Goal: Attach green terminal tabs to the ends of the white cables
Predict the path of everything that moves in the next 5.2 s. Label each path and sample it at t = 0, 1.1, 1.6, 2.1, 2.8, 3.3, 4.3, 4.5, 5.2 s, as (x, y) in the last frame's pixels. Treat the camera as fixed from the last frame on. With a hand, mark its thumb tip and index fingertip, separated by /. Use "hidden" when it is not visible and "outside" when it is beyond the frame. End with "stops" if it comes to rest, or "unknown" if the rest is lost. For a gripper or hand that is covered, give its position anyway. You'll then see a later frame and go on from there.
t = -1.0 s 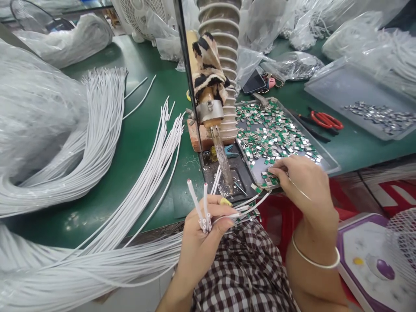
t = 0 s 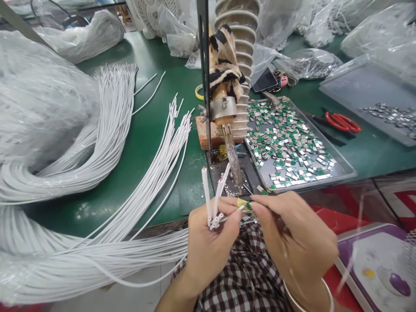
bunch of white cables: (213, 221) (206, 211) (215, 209) (210, 206) (205, 207) (187, 234) (210, 245) (210, 241) (207, 227)
thin solder wire: (292, 273) (316, 237) (302, 251) (309, 242) (310, 241) (311, 248) (313, 262) (313, 264) (341, 210)
green terminal tab: (248, 205) (244, 197) (244, 198) (243, 196) (239, 195) (269, 200) hidden hidden hidden
left hand: (237, 209)/(243, 220) (232, 203)/(238, 213) (237, 203)/(241, 214) (237, 203)/(238, 214) (234, 202)/(235, 214) (216, 213)/(232, 220) (236, 235)/(237, 250) (237, 230)/(236, 248) (231, 221)/(237, 223)
right hand: (260, 203)/(256, 195) (269, 208)/(258, 211) (255, 198)/(246, 197) (258, 204)/(252, 200) (257, 206)/(250, 201) unknown

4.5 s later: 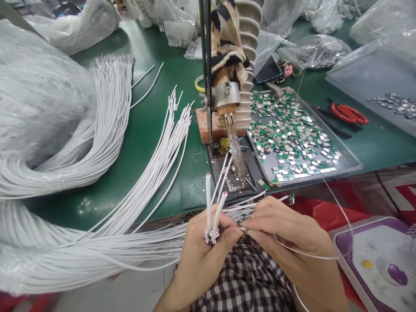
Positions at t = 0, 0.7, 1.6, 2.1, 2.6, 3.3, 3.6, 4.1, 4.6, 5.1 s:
bunch of white cables: (212, 234) (209, 220) (209, 210) (210, 205) (210, 199) (218, 203) (217, 202) (209, 193) (207, 196) (211, 196)
thin solder wire: (318, 257) (345, 202) (317, 255) (321, 241) (316, 239) (317, 216) (317, 228) (308, 233) stops
green terminal tab: hidden (274, 169) (247, 196) (247, 192) (246, 186) (249, 190) (246, 197) (242, 184) (241, 188) (246, 190)
left hand: (239, 224)/(238, 240) (233, 214)/(238, 217) (235, 201)/(245, 211) (233, 198)/(243, 207) (233, 192)/(243, 201) (235, 196)/(243, 205) (239, 199)/(245, 212) (234, 192)/(237, 202) (234, 195)/(236, 205) (231, 191)/(238, 206)
right hand: (250, 227)/(242, 235) (275, 163)/(274, 169) (251, 202)/(253, 201) (265, 198)/(262, 194) (254, 193)/(251, 186) (257, 190)/(250, 197) (251, 191)/(246, 197) (258, 192)/(253, 191) (256, 197)/(252, 197) (259, 194)/(255, 191)

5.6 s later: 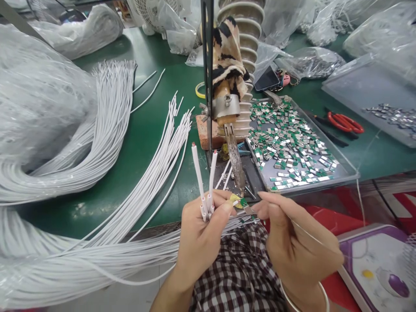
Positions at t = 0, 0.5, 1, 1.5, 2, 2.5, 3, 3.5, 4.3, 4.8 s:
bunch of white cables: (207, 207) (189, 230) (207, 251) (208, 244) (204, 235) (209, 222) (206, 215) (207, 207) (206, 207) (206, 214)
thin solder wire: (315, 240) (332, 233) (318, 266) (316, 260) (343, 170) (319, 208) (317, 223) (318, 241) (315, 244) (322, 226)
green terminal tab: (244, 203) (283, 241) hidden hidden hidden hidden hidden hidden hidden hidden
green terminal tab: hidden hidden hidden hidden (277, 165) (256, 203) (246, 201) (246, 196) (246, 196) (246, 204)
left hand: (228, 201)/(236, 220) (214, 219)/(227, 228) (235, 244)/(237, 253) (239, 240)/(236, 251) (233, 229)/(239, 235) (234, 210)/(241, 220) (233, 208)/(240, 218) (232, 200)/(238, 211) (232, 202)/(239, 214) (229, 209)/(235, 220)
right hand: (264, 206)/(257, 196) (300, 219)/(273, 200) (244, 244)/(241, 252) (247, 240)/(243, 250) (281, 163)/(278, 167) (261, 197)/(260, 195) (255, 205)/(250, 199) (258, 206)/(256, 196) (255, 206)/(250, 199) (271, 201)/(260, 201)

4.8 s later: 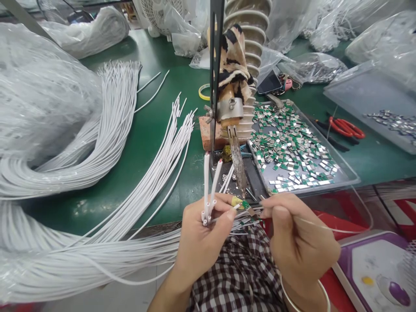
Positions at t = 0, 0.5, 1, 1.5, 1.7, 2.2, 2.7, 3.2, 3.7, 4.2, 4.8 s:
bunch of white cables: (207, 214) (173, 237) (174, 240) (190, 226) (203, 216) (208, 207) (209, 211) (216, 208) (207, 202) (204, 204) (210, 224)
thin solder wire: (322, 228) (322, 224) (332, 229) (329, 240) (313, 204) (310, 241) (317, 237) (315, 224) (312, 239) (313, 241) (335, 241)
green terminal tab: (246, 205) (220, 220) (221, 225) (233, 214) (243, 208) (248, 197) (248, 202) (248, 203) (245, 194) (240, 196) (245, 215)
left hand: (230, 209)/(235, 221) (205, 223)/(209, 236) (208, 226)/(209, 240) (218, 217)/(222, 231) (228, 211)/(231, 223) (233, 202)/(240, 212) (234, 207)/(239, 217) (239, 208)/(241, 220) (236, 201)/(237, 211) (235, 203)/(233, 212) (233, 217)/(237, 234)
right hand: (272, 203)/(261, 203) (251, 200)/(248, 213) (259, 210)/(258, 222) (251, 188)/(248, 192) (270, 186)/(255, 184) (259, 205)/(254, 203) (267, 209)/(259, 209) (255, 204)/(244, 203) (258, 204)/(252, 200) (257, 209)/(251, 204) (261, 220)/(258, 221)

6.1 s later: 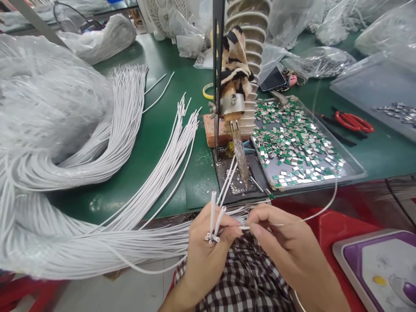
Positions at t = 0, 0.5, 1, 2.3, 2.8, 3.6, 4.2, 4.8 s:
bunch of white cables: (213, 235) (212, 230) (208, 223) (218, 208) (216, 200) (225, 205) (213, 194) (212, 196)
thin solder wire: (309, 218) (313, 224) (343, 153) (316, 225) (317, 223) (306, 198) (314, 220) (316, 217)
green terminal tab: hidden hidden (278, 153) (252, 197) (251, 189) (251, 193) (248, 187) (245, 189)
left hand: (239, 224)/(240, 235) (239, 219)/(241, 230) (234, 215)/(239, 220) (237, 200)/(247, 211) (235, 193)/(245, 203) (243, 200)/(249, 211) (240, 192)/(241, 200) (242, 196)/(238, 202)
right hand: (253, 223)/(249, 236) (250, 220)/(246, 233) (278, 151)/(280, 152) (280, 205)/(278, 189) (261, 199)/(255, 196) (259, 192)/(251, 200) (260, 196)/(254, 193) (261, 201)/(256, 197)

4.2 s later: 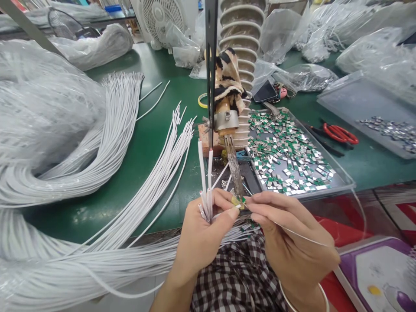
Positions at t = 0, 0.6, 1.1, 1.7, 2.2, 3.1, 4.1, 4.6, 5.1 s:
bunch of white cables: (207, 209) (206, 211) (235, 256) (221, 245) (223, 240) (213, 229) (215, 225) (212, 221) (213, 216)
thin solder wire: (309, 239) (310, 236) (328, 283) (317, 287) (308, 260) (328, 248) (304, 262) (309, 252) (306, 249)
green terminal tab: (242, 201) (240, 204) (266, 256) hidden hidden hidden hidden hidden hidden
green terminal tab: hidden hidden hidden hidden hidden (268, 208) (247, 211) (245, 205) (245, 205)
left hand: (235, 206)/(235, 216) (236, 210)/(233, 218) (256, 254)/(257, 270) (236, 231)/(239, 253) (237, 227)/(240, 252) (231, 218)/(240, 233) (235, 215)/(244, 230) (229, 210)/(239, 224) (229, 209)/(238, 223)
right hand: (254, 211)/(248, 209) (256, 216)/(251, 214) (268, 240)/(268, 246) (252, 239)/(248, 240) (253, 233)/(250, 244) (270, 197)/(266, 199) (250, 214)/(251, 213) (265, 219)/(262, 208) (266, 206)/(261, 201)

